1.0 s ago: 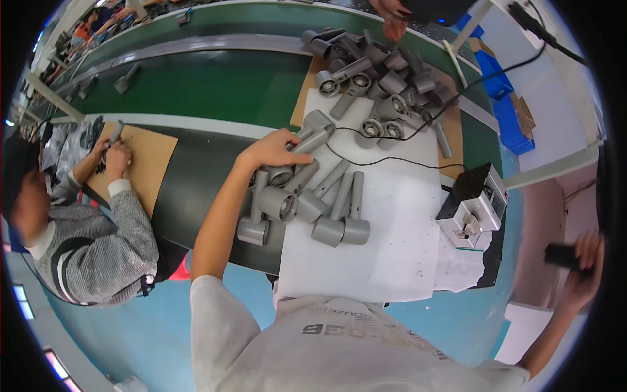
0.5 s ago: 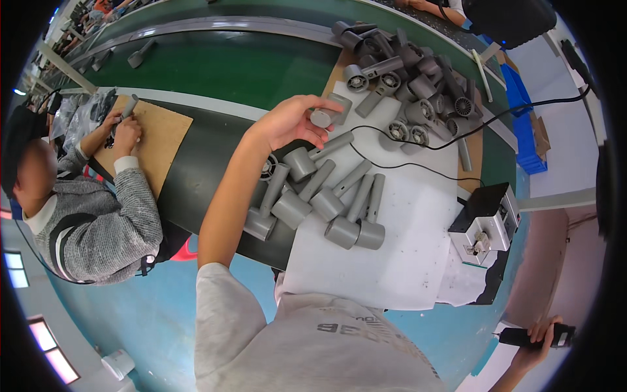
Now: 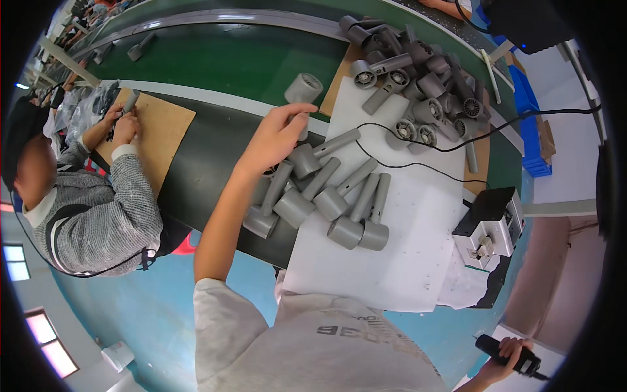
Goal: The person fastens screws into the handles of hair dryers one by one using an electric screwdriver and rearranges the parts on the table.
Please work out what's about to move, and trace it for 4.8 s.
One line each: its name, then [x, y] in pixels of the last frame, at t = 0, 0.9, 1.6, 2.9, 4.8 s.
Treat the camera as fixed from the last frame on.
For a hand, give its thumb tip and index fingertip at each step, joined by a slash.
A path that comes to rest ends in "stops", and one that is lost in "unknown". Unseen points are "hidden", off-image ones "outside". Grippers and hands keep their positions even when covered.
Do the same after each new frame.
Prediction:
black electric screwdriver: [507, 356] [479, 325] [480, 322] [510, 265] [489, 255]
gray hair dryer: [303, 102] [243, 130] hidden hidden hidden
gray hair dryer: [377, 217] [377, 217] [362, 222] [327, 206] [327, 206]
gray hair dryer: [354, 216] [354, 216] [339, 235] [292, 213] [292, 213]
gray hair dryer: [343, 191] [343, 191] [320, 189] [296, 171] [296, 171]
gray hair dryer: [306, 196] [306, 196] [297, 192] [260, 165] [260, 165]
gray hair dryer: [318, 153] [318, 153] [312, 148] [292, 128] [292, 128]
left hand: [305, 117]/[316, 114] [227, 158]/[233, 152] [372, 204]/[368, 164] unknown
right hand: [521, 344]/[522, 341] [484, 315]/[489, 310] [485, 311]/[489, 307] [510, 246]/[516, 244] [488, 247]/[494, 240]

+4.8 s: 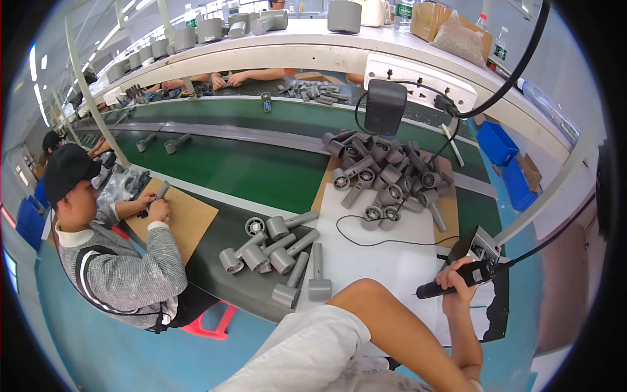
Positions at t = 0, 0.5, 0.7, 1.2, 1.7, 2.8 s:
black electric screwdriver: [456, 279] [446, 268] [437, 244] [440, 254] [473, 261] [480, 276]
right hand: [451, 273]/[457, 267] [423, 272]/[430, 268] [420, 257]/[424, 252] [423, 269]/[426, 262] [453, 277]/[456, 274] [459, 286]/[462, 277]

